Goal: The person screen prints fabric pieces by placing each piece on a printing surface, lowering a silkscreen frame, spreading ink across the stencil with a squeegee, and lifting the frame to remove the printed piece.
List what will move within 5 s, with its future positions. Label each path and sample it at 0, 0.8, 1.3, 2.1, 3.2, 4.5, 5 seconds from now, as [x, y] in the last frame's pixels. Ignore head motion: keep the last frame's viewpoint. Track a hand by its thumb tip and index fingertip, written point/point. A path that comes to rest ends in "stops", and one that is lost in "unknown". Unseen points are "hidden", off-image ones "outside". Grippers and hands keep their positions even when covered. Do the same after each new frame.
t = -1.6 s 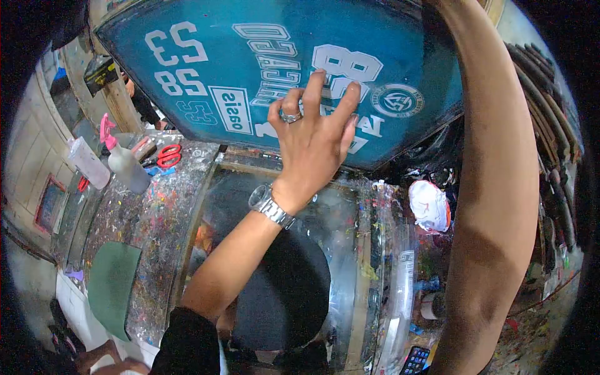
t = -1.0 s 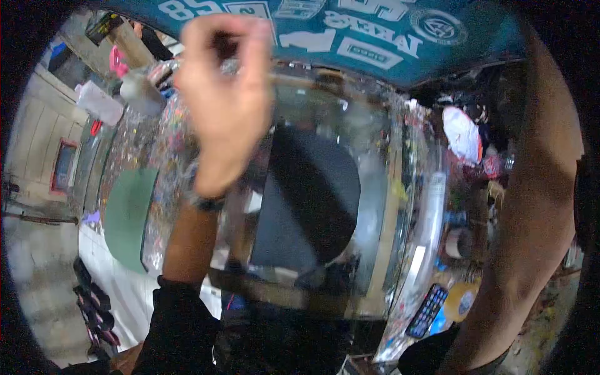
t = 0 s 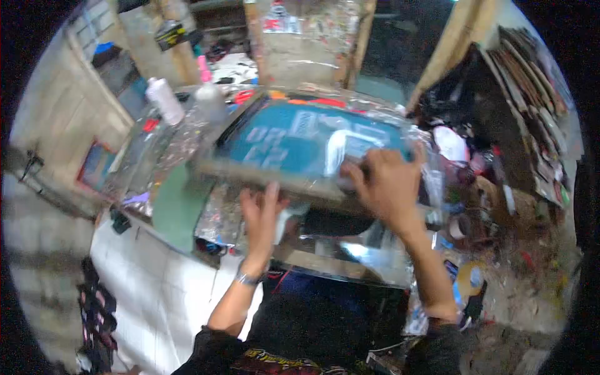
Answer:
wooden silkscreen frame with teal stencil: [314, 145] [304, 171] [298, 172] [288, 174] [319, 163] [345, 77] [337, 57]
black fabric cap panel: [333, 222] hidden hidden hidden hidden [212, 185] [183, 174]
left hand: [273, 190]/[260, 181] [273, 218]/[266, 223] unknown
right hand: [350, 165]/[369, 160] [355, 190]/[353, 176] unknown

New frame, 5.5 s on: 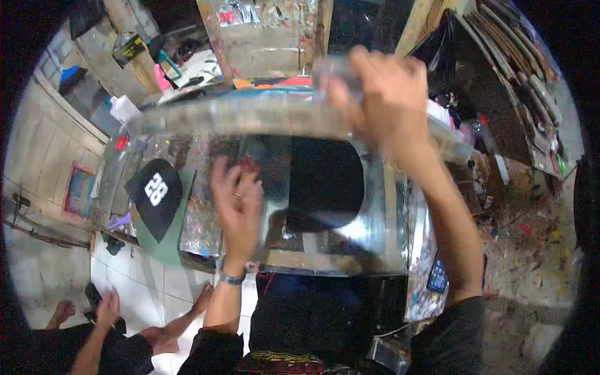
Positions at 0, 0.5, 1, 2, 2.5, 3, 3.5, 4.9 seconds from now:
wooden silkscreen frame with teal stencil: [295, 111] [288, 157] [292, 154] [353, 62] [295, 49] [295, 49] [297, 160] [294, 154]
small squeegee: [336, 73] [329, 201] [323, 158] hidden hidden hidden [328, 181] [323, 131]
black fabric cap panel: [324, 185] hidden hidden [307, 185] [154, 190] [154, 190] [154, 190] hidden
left hand: [276, 198]/[242, 163] [246, 221]/[245, 224] [247, 222]/[248, 223] [275, 174]/[258, 158] [299, 228]/[296, 192] [306, 231]/[306, 201] [248, 218]/[246, 220] [250, 223]/[248, 220]
right hand: [327, 81]/[354, 68] [336, 204]/[334, 193] [327, 161]/[332, 154] outside/[383, 30] outside/[363, 2] outside [331, 189]/[339, 178] [326, 135]/[328, 126]

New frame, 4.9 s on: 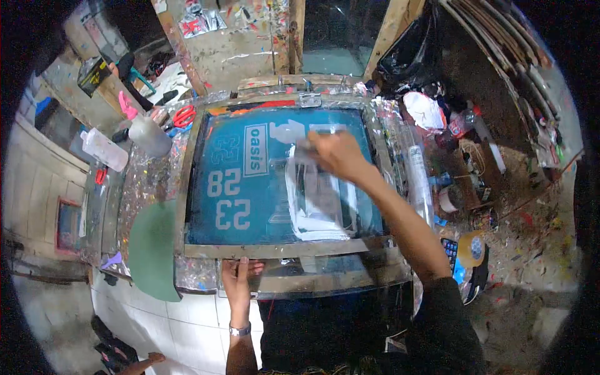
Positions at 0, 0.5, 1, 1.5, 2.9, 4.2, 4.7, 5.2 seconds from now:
wooden silkscreen frame with teal stencil: [281, 176] [292, 178] [310, 105] hidden [282, 181] [270, 179] [279, 180] [343, 143]
small squeegee: [309, 146] [316, 233] [335, 41] hidden [321, 208] [320, 207] [319, 233] [334, 92]
black fabric cap panel: [321, 190] [321, 190] [321, 190] hidden [97, 223] stops
left hand: [244, 255]/[242, 251] [240, 256]/[240, 258] [272, 153]/[249, 142] unknown
right hand: [313, 150]/[315, 140] [325, 240]/[325, 225] [324, 47]/[361, 44] unknown

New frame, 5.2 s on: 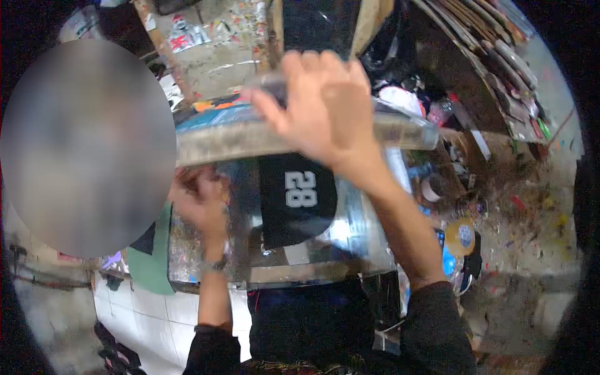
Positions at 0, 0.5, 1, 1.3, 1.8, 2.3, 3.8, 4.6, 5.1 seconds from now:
wooden silkscreen frame with teal stencil: [286, 129] [230, 77] [234, 62] [237, 71] [231, 61] [233, 177] [266, 171] [252, 159] [276, 70]
small squeegee: [274, 89] hidden hidden hidden hidden [287, 193] [291, 142] [287, 177] [279, 98]
black fabric cap panel: [297, 195] [234, 230] [100, 243] [127, 222] [133, 221] [133, 221] [133, 221] hidden hidden
black fabric cap panel: hidden [299, 185] [299, 185] [299, 185] [299, 185] [299, 185] [299, 185] [299, 185] [256, 200]
left hand: [212, 172]/[195, 165] [199, 246]/[191, 238] [98, 281]/[98, 279] [133, 241]/[118, 239] [283, 244]/[280, 220] [214, 236]/[212, 229] [223, 245]/[224, 249] [183, 222]/[185, 220] [218, 186]/[207, 181]
right hand: [256, 98]/[294, 80] outside outside outside outside [285, 195]/[302, 181] [297, 151]/[293, 140] [273, 178]/[304, 164] [262, 7]/[305, 24]

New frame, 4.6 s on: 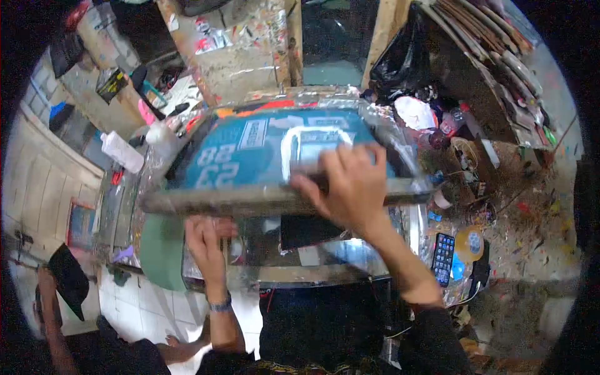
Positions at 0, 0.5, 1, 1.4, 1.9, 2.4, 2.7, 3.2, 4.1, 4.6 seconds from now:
wooden silkscreen frame with teal stencil: [281, 157] [306, 76] [273, 72] [263, 70] [260, 178] [258, 183] [264, 175] [275, 172] [252, 94] [255, 71]
small squeegee: [314, 175] [309, 102] [303, 37] outside [310, 200] [302, 142] [309, 206] [307, 160] [296, 43] hidden
black fabric cap panel: [309, 231] [275, 201] [145, 217] stops
maroon fabric cap panel: hidden [317, 196] [317, 196] [317, 196] [317, 196] [317, 196] [317, 196] [317, 196] [317, 196] [269, 224]
left hand: [206, 217]/[208, 215] [238, 186]/[227, 180] [300, 246]/[295, 215] [297, 245]/[294, 221] [236, 241]/[237, 243] [240, 246]/[238, 249] [241, 246]/[240, 245] [239, 245]/[238, 243] [277, 153]/[251, 142] [216, 234]/[213, 227]
right hand: [300, 176]/[330, 164] [296, 16]/[333, 35] outside [280, 7]/[320, 4] [310, 209]/[322, 196] [301, 148]/[307, 135] [316, 208]/[316, 199] [310, 165]/[313, 155] [274, 47]/[319, 39] outside

